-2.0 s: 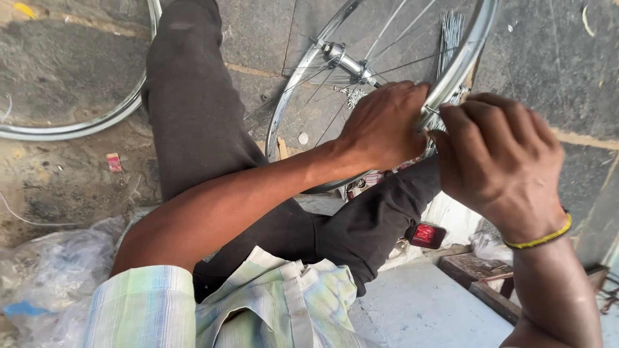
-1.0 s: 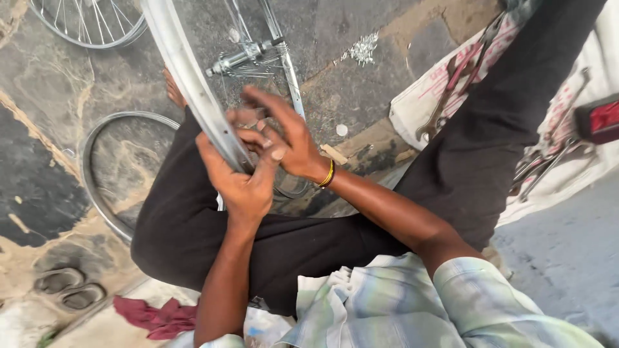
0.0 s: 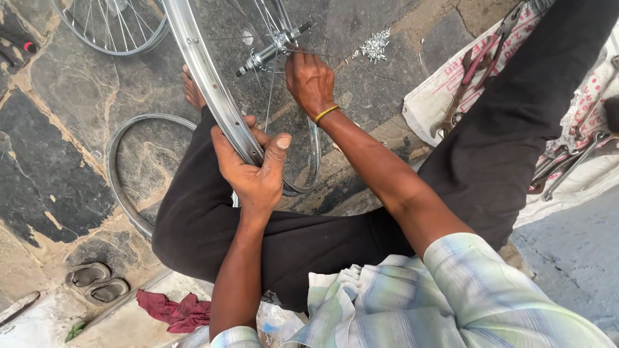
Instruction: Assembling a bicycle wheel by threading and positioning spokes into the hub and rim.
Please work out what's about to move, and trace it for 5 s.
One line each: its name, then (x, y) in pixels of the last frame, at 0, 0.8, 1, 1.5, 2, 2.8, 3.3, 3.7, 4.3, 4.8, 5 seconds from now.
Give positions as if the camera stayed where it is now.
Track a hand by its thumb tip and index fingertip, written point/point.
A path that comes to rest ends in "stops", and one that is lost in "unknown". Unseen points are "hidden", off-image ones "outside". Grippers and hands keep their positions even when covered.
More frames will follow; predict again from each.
partly laced silver bicycle wheel: (267, 53) (263, 75) (264, 82) (241, 78) (256, 86) (252, 110) (252, 110) (256, 111) (257, 70) (246, 62) (248, 80)
left hand: (287, 138)/(253, 124) (293, 143)/(263, 118) (289, 143)/(268, 113) (274, 138)/(256, 137) (314, 137)/(301, 123) (334, 142)/(313, 121) (329, 141)/(315, 117) (335, 145)/(321, 123) (314, 144)/(289, 104) (299, 133)/(268, 115) (307, 143)/(280, 114)
right hand: (293, 61)/(297, 57) (271, 104)/(269, 100) (273, 109)/(269, 101) (384, 62)/(390, 56) (378, 25)/(375, 19) (306, 132)/(281, 135) (320, 128)/(343, 122) (307, 130)/(324, 129) (409, 51)/(411, 43) (402, 59)/(404, 52) (400, 35)/(403, 34)

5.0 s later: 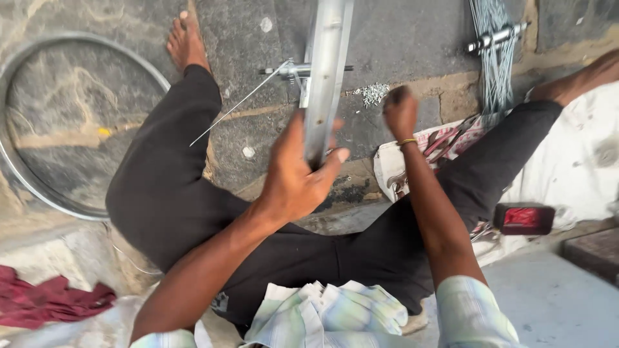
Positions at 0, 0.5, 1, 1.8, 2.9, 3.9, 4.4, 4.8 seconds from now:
partly laced silver bicycle wheel: (311, 70) (304, 90) (295, 92) (314, 86) (307, 65) (319, 57) (331, 52) (327, 49)
left hand: (342, 151)/(326, 114) (364, 160)/(354, 116) (369, 160)/(362, 117) (304, 130)/(303, 91) (233, 90)/(230, 49) (276, 68)/(258, 44) (264, 89)/(251, 72) outside
right hand: (391, 93)/(394, 93) (361, 133)/(358, 100) (360, 133)/(359, 100) (315, 125)/(296, 109) (239, 87)/(223, 97) (254, 17)/outside (282, 11)/(286, 6) (283, 18)/outside

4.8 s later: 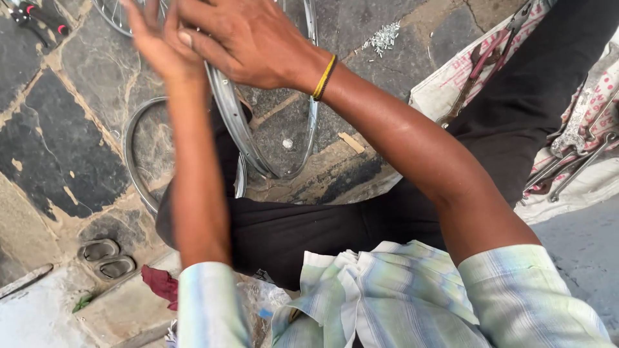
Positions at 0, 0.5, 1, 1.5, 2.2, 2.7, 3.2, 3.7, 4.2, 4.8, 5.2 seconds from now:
partly laced silver bicycle wheel: (253, 43) (262, 41) (274, 33) (277, 26) (277, 33) (273, 42) (260, 63) (267, 99) (263, 110) (267, 101) (248, 106)
left hand: (140, 9)/outside (283, 77)/(277, 74) (178, 62)/(199, 38) (290, 117)/(264, 95) (294, 121)/(270, 103) (299, 122)/(270, 105) (309, 125)/(290, 108) (331, 127)/(306, 121) (336, 132)/(314, 112) (332, 128)/(323, 110) (314, 127)/(304, 113)
right hand: (197, 43)/(195, 26) (203, 43)/(213, 36) (243, 9)/outside (284, 92)/(273, 78) (301, 63)/(307, 54) (367, 57)/(371, 48) (386, 71)/(388, 50) (322, 102)/(317, 77) (310, 133)/(291, 109) (308, 133)/(308, 127) (308, 103)/(314, 99)

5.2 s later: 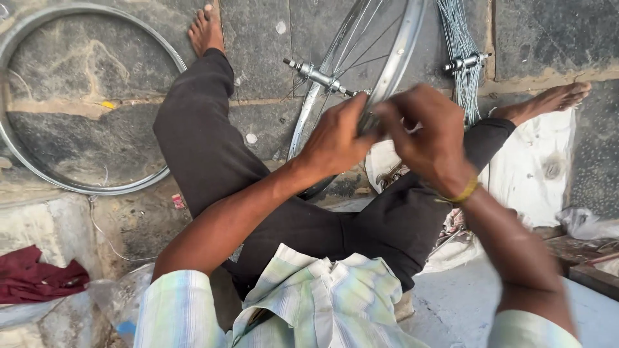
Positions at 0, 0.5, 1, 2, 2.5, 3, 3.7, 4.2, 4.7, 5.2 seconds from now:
partly laced silver bicycle wheel: (324, 79) (335, 76) (355, 72) (361, 71) (361, 45) (357, 44) (343, 68) (343, 63) (342, 70) (350, 73)
left hand: (376, 127)/(371, 112) (322, 104)/(320, 76) (308, 97)/(305, 68) (315, 133)/(298, 83) (335, 122)/(323, 96) (361, 114)/(350, 90) (365, 117)/(368, 90) (361, 106)/(357, 91) (321, 61)/(316, 53) (299, 32)/(289, 52)
right hand: (394, 106)/(399, 106) (317, 111)/(295, 103) (306, 97)/(291, 101) (336, 98)/(324, 70) (358, 116)/(363, 113) (357, 122)/(362, 117) (368, 105)/(373, 85) (375, 93)/(384, 82) (316, 74)/(308, 91) (310, 63)/(300, 82)

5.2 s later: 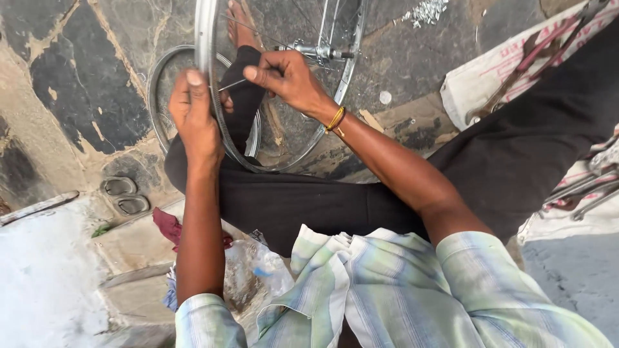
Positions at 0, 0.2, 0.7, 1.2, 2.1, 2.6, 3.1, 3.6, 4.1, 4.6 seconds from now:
partly laced silver bicycle wheel: (305, 50) (310, 48) (314, 49) (313, 46) (312, 44) (312, 42) (308, 39) (312, 41) (314, 33) (317, 28)
left hand: (192, 73)/(212, 84) (188, 70)/(208, 84) (197, 73)/(212, 85) (209, 72)/(220, 84) (221, 88)/(220, 80) (220, 87)/(223, 70) (224, 88)/(223, 83) (228, 82)/(226, 73) (238, 70)/(225, 50) (233, 67)/(240, 47)
right hand: (249, 73)/(267, 86) (250, 72)/(267, 85) (250, 70)/(266, 85) (253, 67)/(267, 84) (257, 65)/(271, 83) (260, 64)/(268, 83) (261, 61)/(270, 81) (264, 59)/(274, 79) (254, 70)/(248, 84) (247, 68)/(243, 76)

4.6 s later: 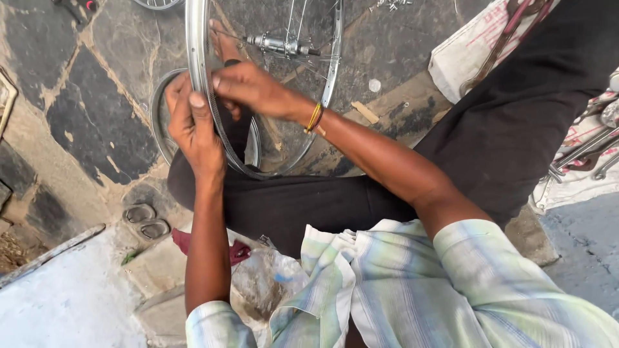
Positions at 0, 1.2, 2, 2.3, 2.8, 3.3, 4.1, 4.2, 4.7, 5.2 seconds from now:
partly laced silver bicycle wheel: (276, 44) (276, 42) (287, 49) (287, 53) (287, 46) (284, 47) (266, 20) (263, 9) outside outside
left hand: (197, 101)/(205, 77) (207, 95)/(203, 73) (233, 109)/(215, 57) (238, 109)/(214, 63) (237, 102)/(221, 65) (207, 123)/(204, 79) (284, 107)/(237, 80) (287, 104)/(239, 82) (293, 108)/(246, 93) (290, 99)/(252, 77)
right hand: (216, 95)/(217, 103) (225, 92)/(223, 100) (246, 77)/(240, 75) (247, 78)/(242, 74) (248, 78)/(244, 74) (262, 59)/(261, 47) (284, 85)/(285, 67) (283, 79)/(280, 67) (241, 63)/(248, 49) (239, 27)/outside

